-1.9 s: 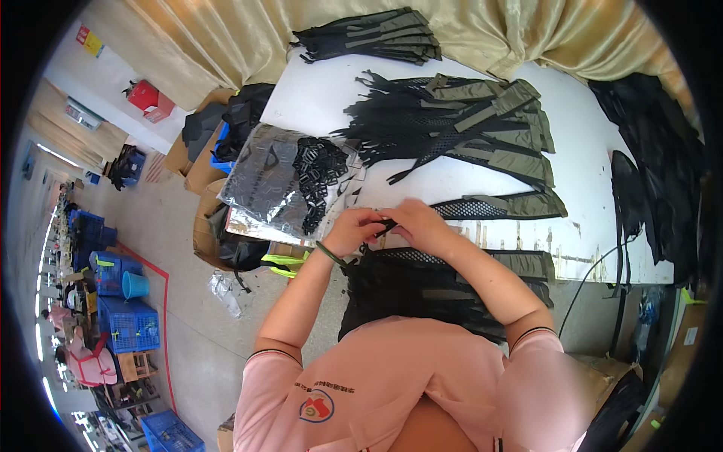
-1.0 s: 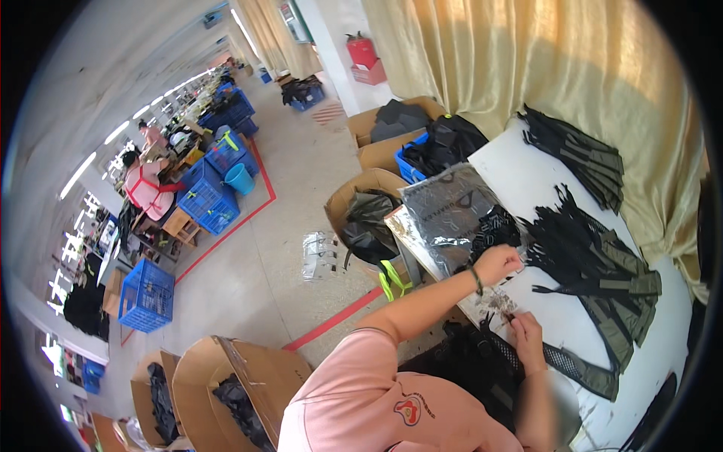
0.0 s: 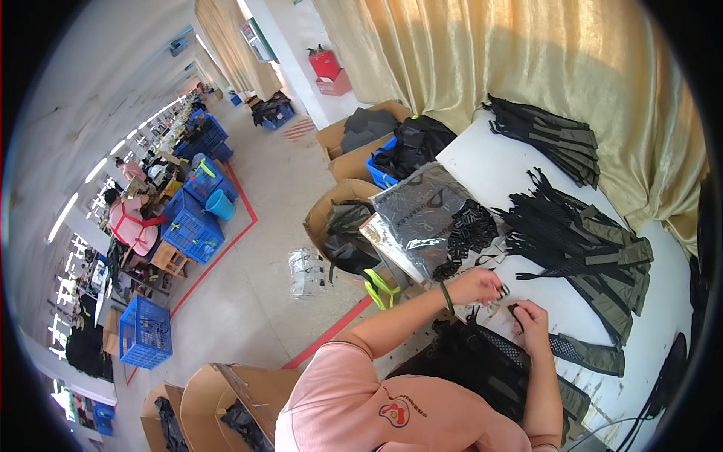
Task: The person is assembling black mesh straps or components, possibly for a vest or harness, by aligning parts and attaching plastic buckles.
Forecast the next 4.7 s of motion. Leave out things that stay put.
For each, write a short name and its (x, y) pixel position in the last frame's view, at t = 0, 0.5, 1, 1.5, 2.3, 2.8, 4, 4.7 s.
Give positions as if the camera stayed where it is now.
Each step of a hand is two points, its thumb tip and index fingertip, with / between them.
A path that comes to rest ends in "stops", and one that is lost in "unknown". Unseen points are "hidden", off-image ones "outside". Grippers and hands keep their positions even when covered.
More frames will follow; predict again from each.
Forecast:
olive and black mesh strap: (568, 349) (568, 351) (570, 348) (572, 361) (574, 356) (576, 356) (569, 339) (568, 333)
black plastic buckle: (503, 290) (508, 306) (507, 310) (515, 318) (519, 313) (518, 312) (523, 310) (531, 318)
left hand: (499, 295)/(497, 293) (503, 311)/(505, 308) (502, 306)/(510, 301) (515, 310)/(521, 309) (517, 306)/(523, 302) (514, 305)/(522, 300) (524, 308)/(523, 307) (521, 332)/(529, 317)
right hand: (516, 311)/(512, 308) (514, 317)/(511, 317) (514, 317)/(510, 316) (521, 329)/(516, 327) (525, 324)/(523, 320) (523, 323)/(519, 317) (521, 328)/(527, 320) (527, 324)/(539, 322)

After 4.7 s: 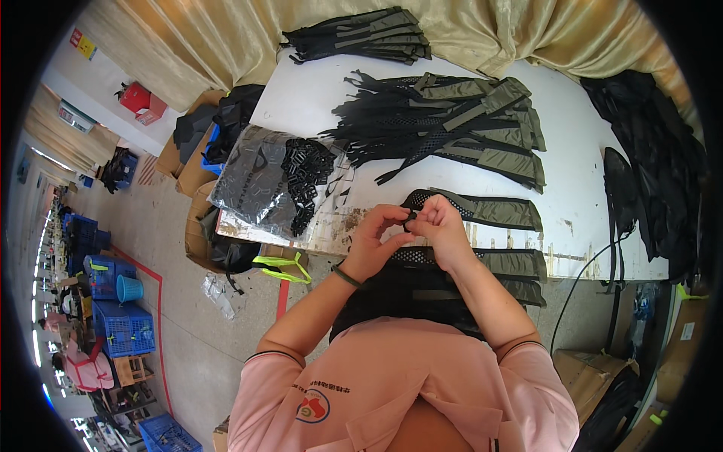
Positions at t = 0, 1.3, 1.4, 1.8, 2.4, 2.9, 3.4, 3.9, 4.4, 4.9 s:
olive and black mesh strap: (469, 208) (464, 247) (464, 247) hidden hidden hidden hidden hidden hidden hidden
olive and black mesh strap: (456, 122) (470, 156) (470, 160) (464, 163) (464, 199) (464, 206) (465, 208) (467, 213) (476, 204) (482, 208)
bunch of olive and black mesh straps: (472, 155) (458, 177) (460, 180) (445, 175) stops
left hand: (409, 237)/(406, 218) (389, 212)/(382, 194) (398, 216)/(396, 201) (396, 222)/(394, 218) (376, 220)/(376, 212) (374, 217)/(375, 212) (375, 223)/(375, 219) (380, 222)/(377, 219) (320, 171)/(314, 161) (321, 175)/(321, 171)
right hand: (410, 225)/(423, 216) (462, 191)/(481, 160) (466, 195)/(485, 164) (409, 224)/(393, 205) (398, 224)/(400, 222) (397, 226)/(395, 222) (400, 225)/(399, 223) (390, 226)/(387, 220) (384, 230)/(379, 224) (390, 225)/(388, 224)

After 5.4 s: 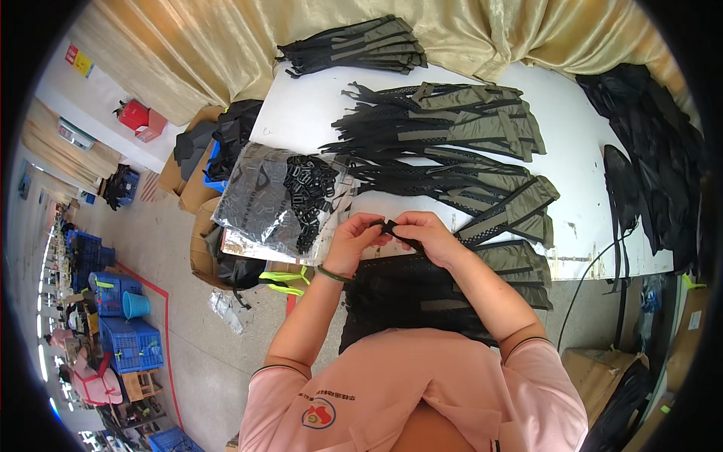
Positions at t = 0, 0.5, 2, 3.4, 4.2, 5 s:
olive and black mesh strap: (493, 221) (493, 225) (501, 231) (499, 237) (491, 244) (484, 228)
black plastic buckle: (384, 227) (389, 218) (389, 232) (382, 230) (398, 225) (405, 231)
left hand: (379, 230)/(384, 218) (387, 231)/(386, 216) (381, 240)/(385, 225) (383, 237)/(378, 228) (389, 226)/(394, 229) (397, 237)/(396, 229)
right hand: (398, 232)/(395, 233) (400, 224)/(397, 225) (401, 244)/(404, 239) (393, 234)/(395, 221) (407, 244)/(404, 238) (405, 240)/(416, 229)

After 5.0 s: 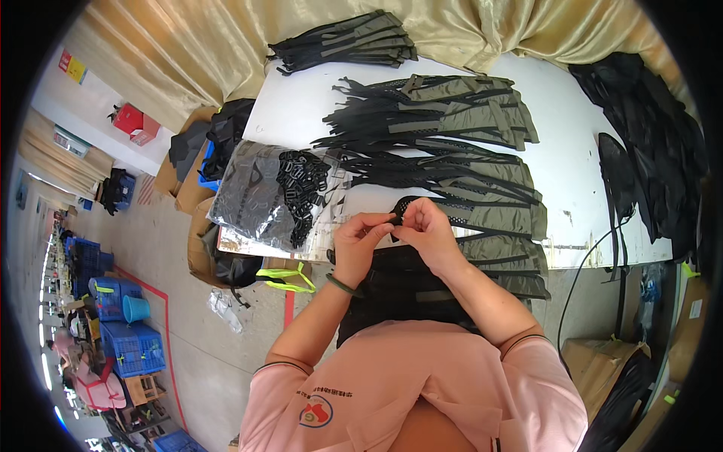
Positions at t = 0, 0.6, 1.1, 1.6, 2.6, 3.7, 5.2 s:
olive and black mesh strap: (474, 215) (479, 214) (481, 214) (462, 223) (440, 284) stops
olive and black mesh strap: hidden hidden hidden hidden (484, 202) (482, 226) (487, 241)
left hand: (388, 228)/(387, 220) (402, 251)/(397, 232) (402, 258)/(402, 247) (350, 262)/(346, 264) (397, 281)/(383, 275) (369, 228)/(367, 221) (346, 220)/(353, 212)
right hand: (396, 231)/(406, 219) (401, 226)/(399, 220) (406, 232)/(403, 231) (480, 265)/(485, 263) (456, 195)/(461, 189) (409, 230)/(404, 205) (382, 224)/(378, 225)

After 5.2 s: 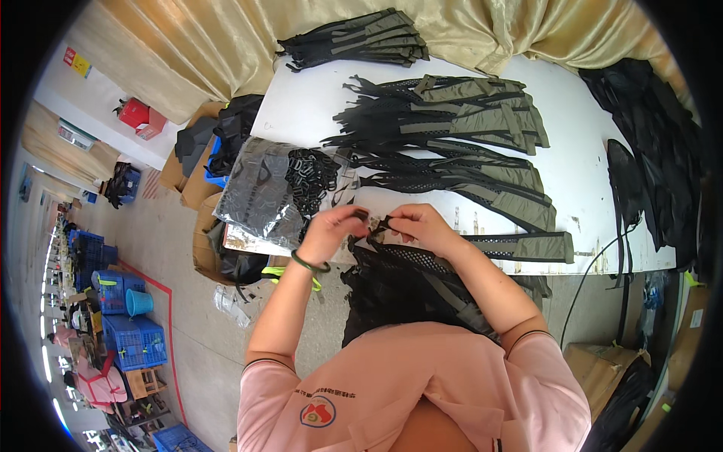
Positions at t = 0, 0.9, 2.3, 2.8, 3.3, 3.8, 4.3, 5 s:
olive and black mesh strap: (497, 246) (502, 246) (492, 253) (493, 253) (512, 265) (478, 250) (474, 253) hidden
olive and black mesh strap: hidden hidden hidden hidden hidden (487, 196) (471, 215) (498, 243)
black plastic buckle: (361, 215) (389, 238) (405, 220) (424, 218) (433, 236) hidden hidden hidden
left hand: (357, 221)/(363, 213) (386, 237)/(389, 226) (409, 218)/(407, 220) (422, 233)/(419, 225) (431, 249)/(429, 239) (384, 267)/(376, 250) (407, 204)/(425, 209) (375, 213)/(372, 212)
right hand: (393, 226)/(389, 227) (403, 247)/(401, 242) (419, 233)/(417, 229) (426, 233)/(438, 221) (440, 226)/(435, 224) (461, 207)/(465, 195) (479, 212)/(486, 206) (406, 234)/(399, 223)

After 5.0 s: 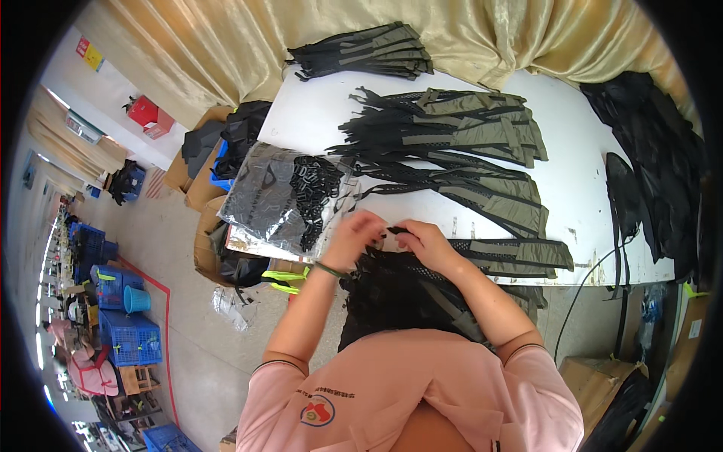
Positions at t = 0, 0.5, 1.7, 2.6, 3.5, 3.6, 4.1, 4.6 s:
black plastic buckle: hidden (315, 200) (386, 236) (397, 238) (398, 228) (399, 229) (399, 228) (405, 233)
left hand: (372, 221)/(368, 220) (322, 203)/(313, 200) (385, 234)/(383, 218) (393, 248)/(394, 235) (390, 239)/(392, 226) (390, 240)/(393, 227) (392, 242)/(393, 229) (394, 245)/(398, 233)
right hand: (401, 242)/(395, 231) (396, 251)/(391, 247) (398, 244)/(396, 248) (406, 242)/(403, 245) (403, 236)/(401, 234) (404, 236)/(405, 232) (403, 240)/(406, 225) (411, 244)/(418, 230)

